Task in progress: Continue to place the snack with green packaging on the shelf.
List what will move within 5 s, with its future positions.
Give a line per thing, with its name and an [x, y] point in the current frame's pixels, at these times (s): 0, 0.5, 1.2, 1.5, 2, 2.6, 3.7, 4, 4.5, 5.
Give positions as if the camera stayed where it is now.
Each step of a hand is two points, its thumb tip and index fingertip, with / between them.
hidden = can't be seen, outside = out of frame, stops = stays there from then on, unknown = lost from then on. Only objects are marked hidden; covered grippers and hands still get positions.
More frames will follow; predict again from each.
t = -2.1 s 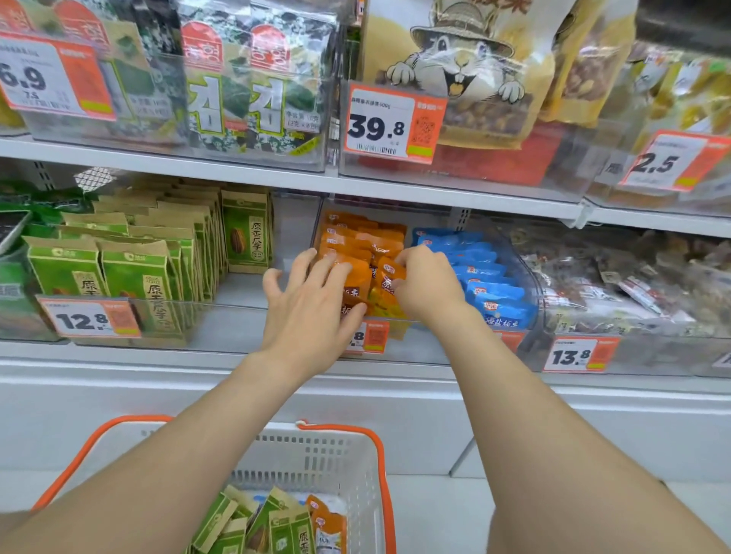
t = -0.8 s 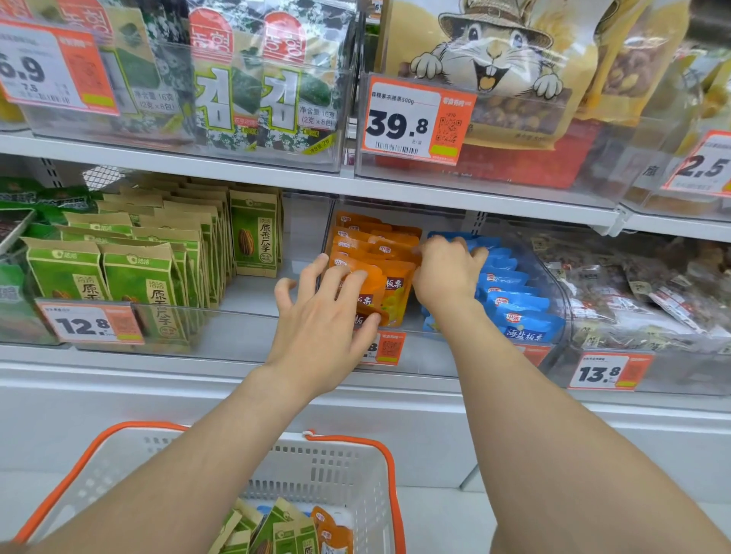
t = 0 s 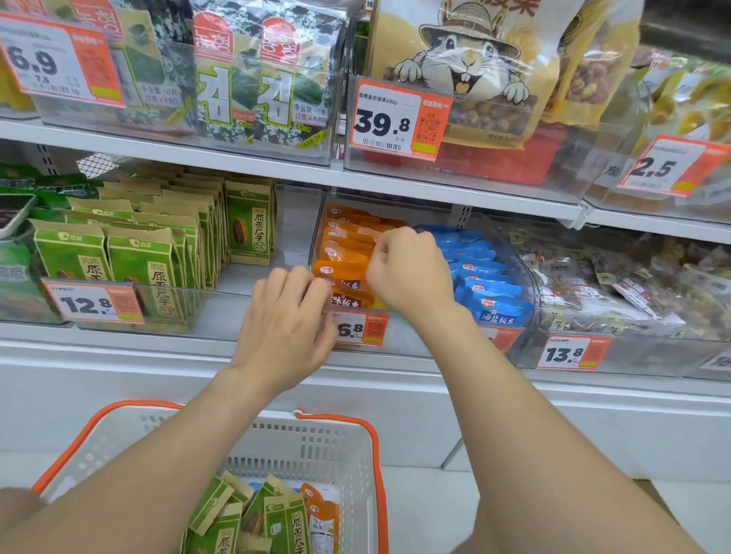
green sunflower seed packet: [288, 530] [288, 530] outside [269, 532] [261, 513] [261, 456] [250, 232] [247, 241] [252, 230] [252, 230]
left hand: [326, 310]/[318, 303] [261, 529]/[258, 517] [239, 528]/[236, 526] [239, 511]/[232, 516] [223, 506]/[232, 505] [221, 426]/[222, 429] [177, 247]/[181, 235] [178, 266]/[171, 222] [190, 267]/[158, 217] [195, 265]/[163, 218]
right hand: [390, 258]/[381, 270] [319, 466]/[323, 473] outside/[263, 532] outside/[251, 519] [251, 533]/[263, 495] [250, 476]/[242, 455] [253, 251]/[262, 212] [253, 252]/[258, 222] [240, 232]/[271, 208] [255, 237]/[295, 214]

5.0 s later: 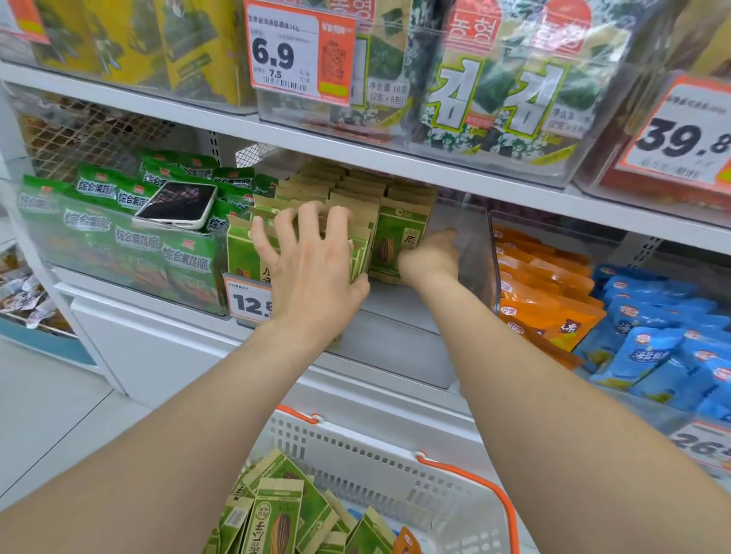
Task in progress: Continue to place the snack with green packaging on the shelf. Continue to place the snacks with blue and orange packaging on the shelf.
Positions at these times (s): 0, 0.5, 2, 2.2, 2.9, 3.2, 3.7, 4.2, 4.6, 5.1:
green sunflower seed packet: hidden hidden outside outside [375, 472] [400, 365] [397, 338] [418, 258] [401, 250] [396, 248]
left hand: [361, 281]/[342, 227] [361, 274]/[350, 231] [299, 465]/[310, 473] [296, 461]/[314, 470] [429, 490]/[404, 451] [409, 337]/[426, 336] [369, 287]/[409, 301] [372, 276]/[372, 247] [365, 290]/[352, 243] [366, 290]/[352, 243]
right hand: [410, 253]/[455, 232] [406, 252]/[409, 257] outside outside [391, 442]/[391, 404] [432, 341]/[445, 328] [424, 343]/[431, 319] [437, 273]/[449, 257] [418, 262]/[425, 256] [409, 257]/[426, 247]

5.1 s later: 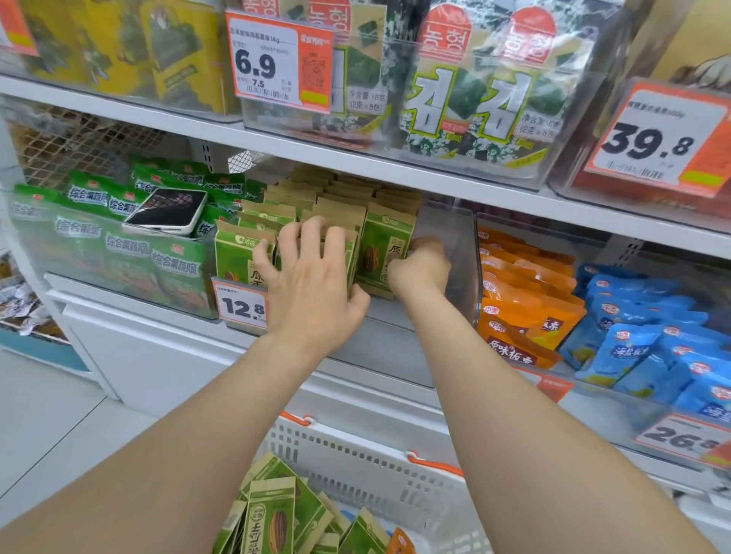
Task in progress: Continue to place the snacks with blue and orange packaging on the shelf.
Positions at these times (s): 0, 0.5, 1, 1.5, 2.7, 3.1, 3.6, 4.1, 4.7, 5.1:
orange chestnut snack pouch: outside outside outside outside outside [495, 504] [567, 481] [661, 352] [587, 356] [565, 347]
left hand: [352, 292]/[338, 246] [344, 285]/[344, 264] [381, 505]/[379, 503] outside [441, 514]/[465, 510] [412, 403]/[451, 451] [493, 403]/[513, 413] [532, 353]/[538, 307] [524, 350]/[530, 300] [524, 351]/[530, 305]
right hand: [396, 259]/[413, 249] [394, 289]/[389, 282] [446, 515]/[431, 491] outside outside/[467, 512] [471, 503]/[468, 447] [527, 420]/[540, 384] [654, 333]/[652, 305] [601, 336]/[596, 310] [585, 326]/[569, 305]

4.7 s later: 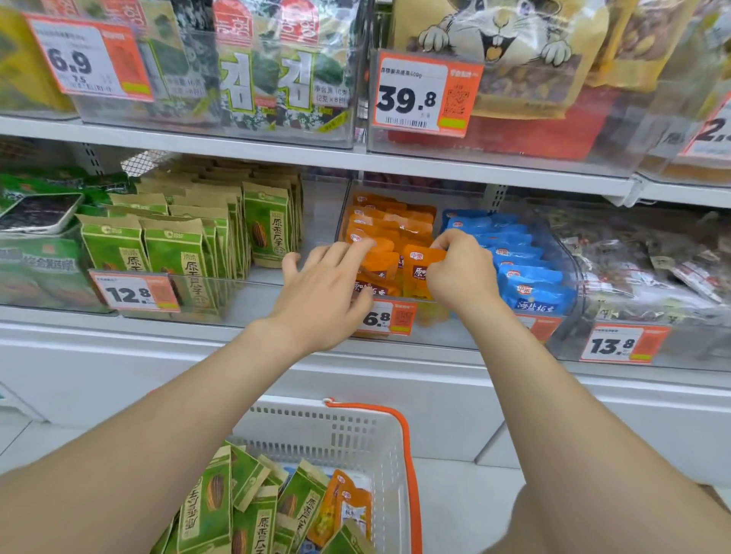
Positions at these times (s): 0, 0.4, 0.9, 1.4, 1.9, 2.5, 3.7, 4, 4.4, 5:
orange chestnut snack pouch: [354, 509] [354, 509] [354, 509] [354, 509] [354, 509] [361, 508] [327, 431] [342, 377] [336, 372] [364, 327]
left hand: [370, 283]/[373, 242] [370, 284]/[376, 247] [368, 289]/[359, 241] [340, 397]/[330, 400] [318, 502]/[327, 500] [337, 505]/[346, 514] [339, 367]/[338, 368] [347, 319]/[351, 322] [338, 309]/[338, 313] [333, 276]/[343, 289]
right hand: [437, 264]/[433, 244] [426, 258]/[414, 243] [428, 261]/[431, 239] [379, 407]/[365, 411] [375, 460]/[364, 458] [371, 450]/[358, 444] [359, 366]/[361, 380] [356, 310]/[370, 315] [312, 352]/[340, 331] [348, 292]/[354, 274]

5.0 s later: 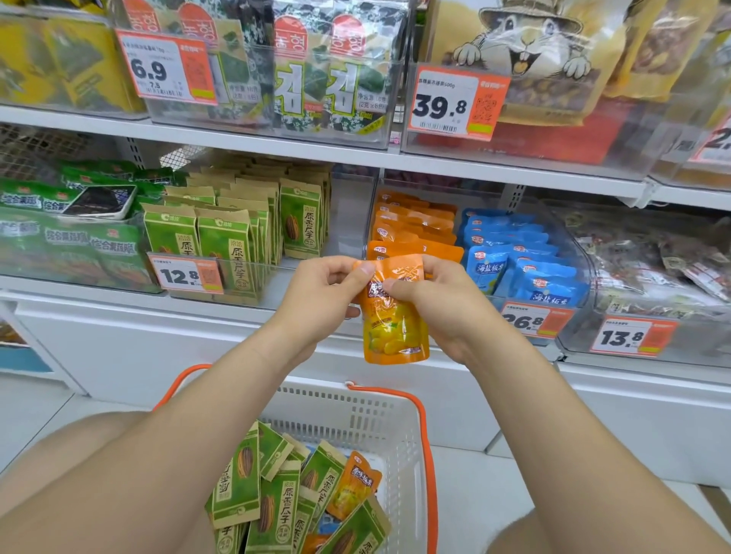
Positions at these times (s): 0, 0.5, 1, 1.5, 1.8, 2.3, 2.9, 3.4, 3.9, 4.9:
orange chestnut snack pouch: [394, 310] [455, 242] [441, 270] [434, 276] [435, 275] [442, 278] stops
green sunflower seed packet: [358, 531] [358, 531] [358, 531] [358, 531] [358, 531] [358, 531] [343, 548] [340, 543] [346, 444] [333, 299]
left hand: [368, 263]/[376, 275] [378, 281]/[379, 264] [379, 303]/[407, 253] [380, 307]/[406, 253] [374, 311]/[396, 267] [344, 409]/[352, 385] [336, 428]/[337, 421] [315, 420]/[328, 422] [325, 405]/[326, 422] [315, 276]/[336, 272]
right hand: [381, 277]/[386, 262] [470, 228]/[468, 204] [447, 260]/[449, 243] [450, 268]/[451, 251] [459, 275]/[459, 248] [394, 425]/[395, 432] [392, 526]/[384, 521] [362, 505]/[357, 511] [364, 392]/[343, 387] [343, 295]/[344, 283]

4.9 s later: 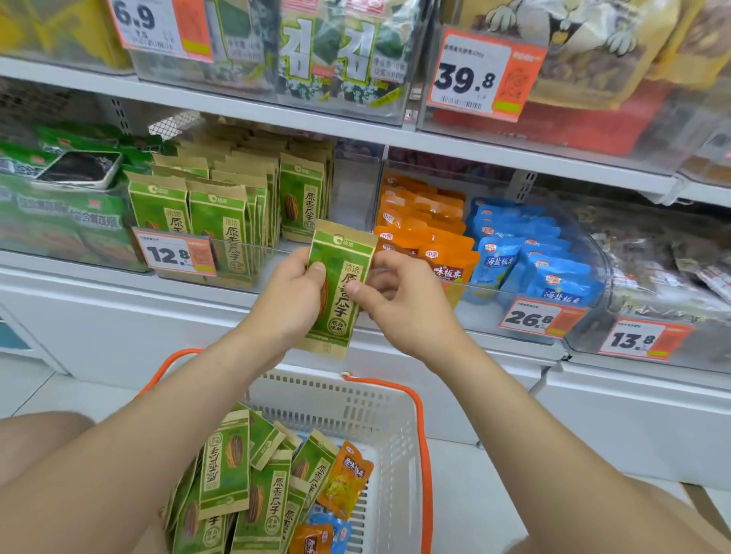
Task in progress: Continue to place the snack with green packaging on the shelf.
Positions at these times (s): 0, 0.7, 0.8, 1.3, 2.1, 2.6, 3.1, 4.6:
green sunflower seed packet: [336, 288] [297, 192] [294, 191] [295, 206] [300, 211] stops
orange chestnut snack pouch: [345, 480] [345, 480] [345, 480] [345, 480] [345, 480] [345, 480] [339, 489] [390, 313]
left hand: [317, 262]/[340, 258] [259, 227]/[237, 168] [257, 228]/[238, 174] [252, 230]/[239, 178] [276, 323]/[280, 314] [301, 408]/[303, 410] [304, 398]/[300, 402] [400, 327]/[394, 304]
right hand: [347, 284]/[349, 270] [320, 190]/[328, 191] [317, 191]/[325, 193] [305, 208]/[322, 204] [309, 340]/[313, 351] [354, 456]/[350, 447] [350, 467]/[345, 443] [385, 284]/[384, 267]

